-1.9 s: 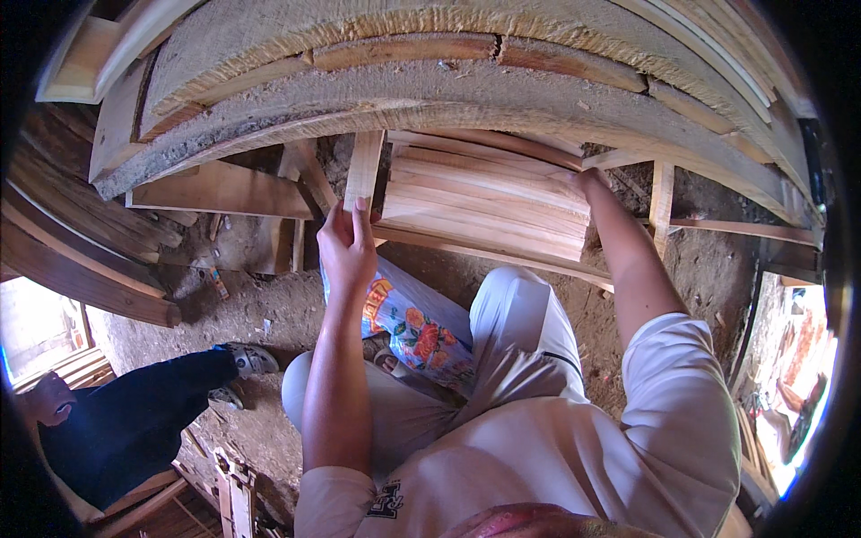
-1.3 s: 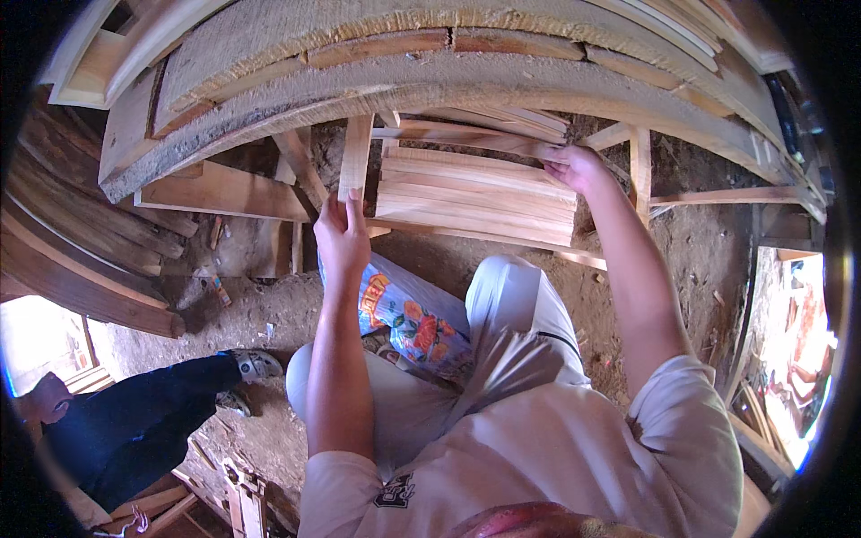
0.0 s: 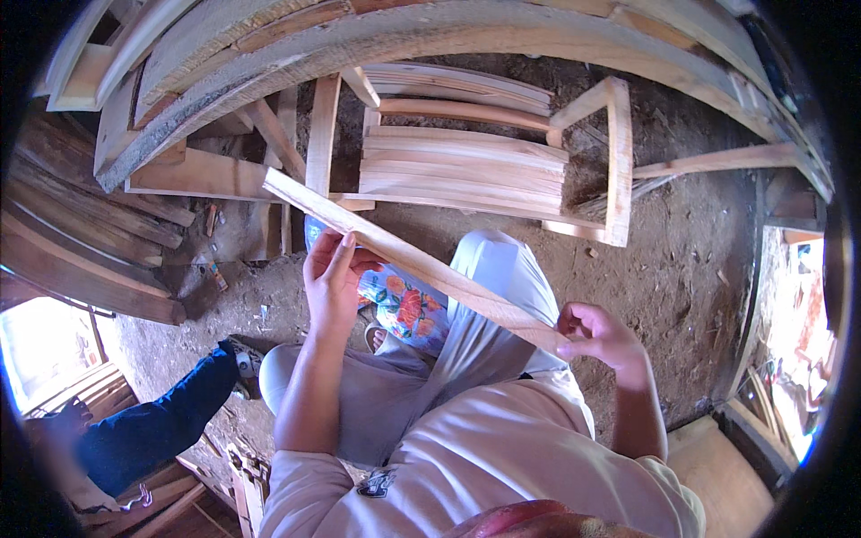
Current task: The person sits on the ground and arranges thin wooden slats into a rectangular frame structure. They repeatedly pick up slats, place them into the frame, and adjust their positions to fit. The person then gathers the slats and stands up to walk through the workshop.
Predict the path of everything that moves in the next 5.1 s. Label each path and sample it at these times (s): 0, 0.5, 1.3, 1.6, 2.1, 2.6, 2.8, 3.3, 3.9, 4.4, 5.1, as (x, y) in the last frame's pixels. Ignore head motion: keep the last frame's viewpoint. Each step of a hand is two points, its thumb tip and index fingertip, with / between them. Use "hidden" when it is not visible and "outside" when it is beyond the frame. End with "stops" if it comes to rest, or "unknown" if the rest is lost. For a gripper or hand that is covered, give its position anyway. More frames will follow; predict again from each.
pale wooden slat with swirled grain: (414, 262) (418, 237) (403, 220) (387, 226) (383, 222) (392, 220) (385, 216) (375, 207) (366, 218) (373, 221) (377, 218)
thin pale wooden slat: (464, 152) (464, 152) (464, 152) (464, 152) (459, 154) (468, 153) (458, 151) (489, 165) (432, 75) hidden hidden
left hand: (348, 235)/(356, 229) (348, 231)/(346, 212) (325, 238)/(322, 226) (306, 249)/(302, 237) (307, 241)/(305, 231) (311, 243)/(308, 233) (312, 234)/(310, 227) (319, 222)/(315, 213) (323, 229)/(322, 220) stops
right hand: (562, 351)/(561, 334) (584, 286)/(585, 265) (513, 156)/(521, 158) (537, 174)/(553, 175) (539, 180)/(560, 177) (536, 176)/(564, 169) (536, 174)/(560, 163) (597, 162)/(599, 152) (504, 77)/(500, 54) (484, 93)/(484, 87) (487, 85)/(490, 78)

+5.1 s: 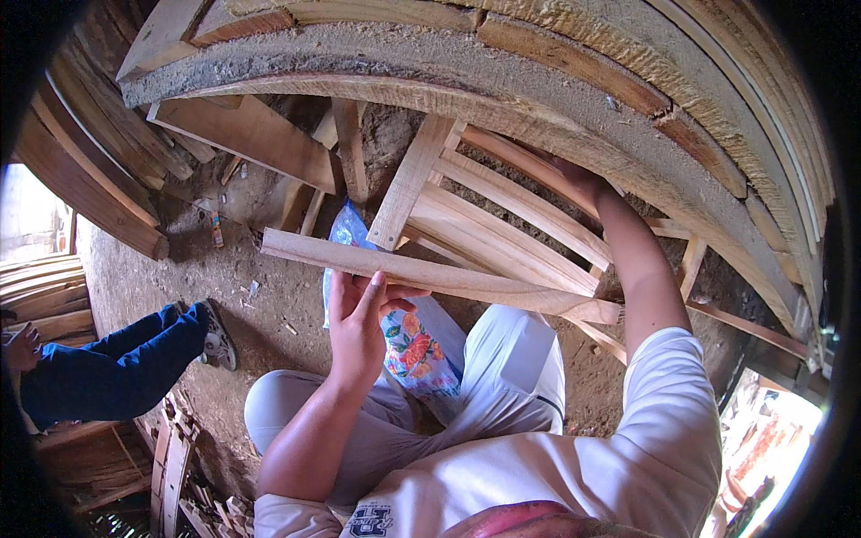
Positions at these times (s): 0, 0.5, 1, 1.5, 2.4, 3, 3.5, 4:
thin pale wooden slat: hidden hidden hidden (534, 152) (510, 211) (522, 202) stops
left hand: (379, 274)/(378, 257) (385, 273)/(382, 255) (384, 274)/(383, 258) (394, 269)/(394, 251) (397, 271)/(394, 251) (396, 268)/(397, 251) stops
right hand: (566, 152)/(571, 146) (571, 143)/(578, 137) (622, 111)/(631, 103) (593, 185)/(598, 171) (529, 217)/(525, 204) (549, 214)/(548, 211) (568, 159)/(568, 157) (578, 147)/(580, 145)

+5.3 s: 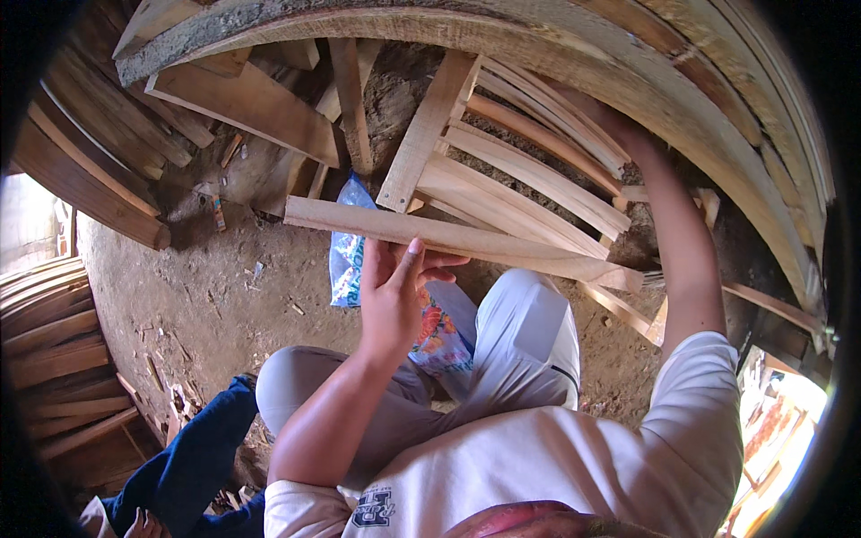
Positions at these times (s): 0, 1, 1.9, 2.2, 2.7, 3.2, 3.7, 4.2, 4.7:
thin pale wooden slat: (538, 179) (538, 179) (538, 179) (538, 179) (538, 179) (538, 179) (538, 179) (532, 157) (527, 154)
thin pale wooden slat: (572, 108) (512, 179) (521, 191) stops
thin pinkish wooden slat: hidden hidden hidden (560, 104) (509, 175) (517, 178) (523, 182) stops
right hand: (607, 98)/(607, 94) (554, 191)/(556, 185) (585, 159)/(587, 145) (562, 91)/(565, 77) (558, 191)/(558, 184) (560, 205)/(556, 190) (553, 205)/(546, 190) (544, 187)/(544, 168) (550, 183)/(545, 164)

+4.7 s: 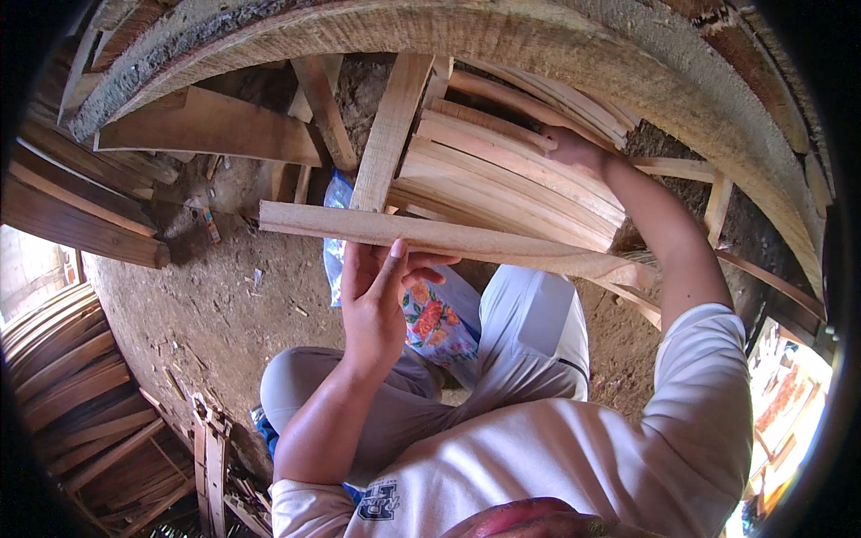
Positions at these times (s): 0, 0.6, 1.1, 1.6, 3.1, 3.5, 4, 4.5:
pale wooden slat with swirled grain: (449, 238) (447, 238) (446, 238) (454, 240) (463, 213) (506, 167) (548, 141) (525, 117)
left hand: (399, 241)/(402, 224) (399, 243)/(403, 223) (399, 242)/(401, 221) (397, 243)/(400, 225) (397, 218)/(400, 193) (520, 202)/(516, 185) (510, 243)/(503, 208) (505, 250)/(505, 217)
right hand: (550, 157)/(544, 137) (553, 162)/(549, 139) (561, 150)/(551, 129) (553, 160)/(549, 138) (563, 165)/(575, 155) (606, 203)/(606, 184) (603, 161)/(596, 140) (584, 149)/(570, 120)

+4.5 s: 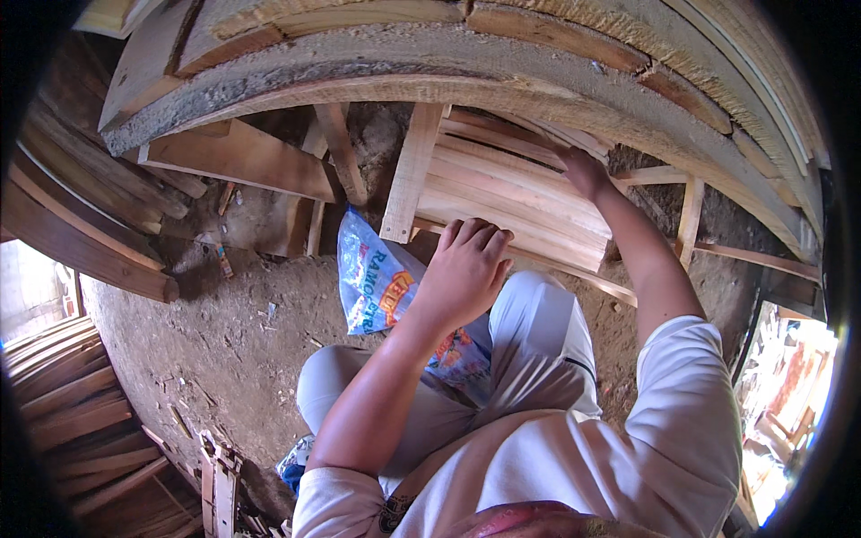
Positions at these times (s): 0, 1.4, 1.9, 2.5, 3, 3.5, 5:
pale wooden slat with swirled grain: (518, 148) (524, 156) (527, 167) (531, 149) (563, 129) hidden hidden
right hand: (573, 172)/(558, 147) (570, 175)/(564, 160) (558, 173)/(560, 161) (567, 188)/(572, 168) (589, 156)/(602, 162) (545, 117)/(553, 102) (557, 152)/(562, 141)

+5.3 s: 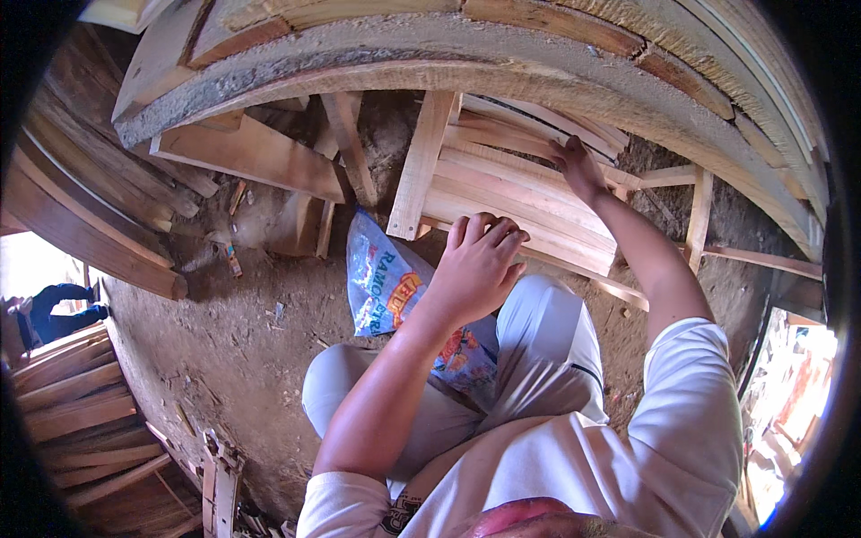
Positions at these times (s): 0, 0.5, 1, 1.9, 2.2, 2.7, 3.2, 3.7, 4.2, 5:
thin reddish wooden slat: (545, 145) (542, 151) (543, 163) (531, 163) stops
right hand: (554, 157)/(549, 143) (571, 174)/(560, 154) (569, 181)/(559, 153) (559, 182)/(547, 156) (559, 183)/(543, 156) (567, 191)/(543, 173) (562, 197)/(538, 175) (561, 193)/(538, 173) (554, 198)/(539, 172) (550, 199)/(540, 171)

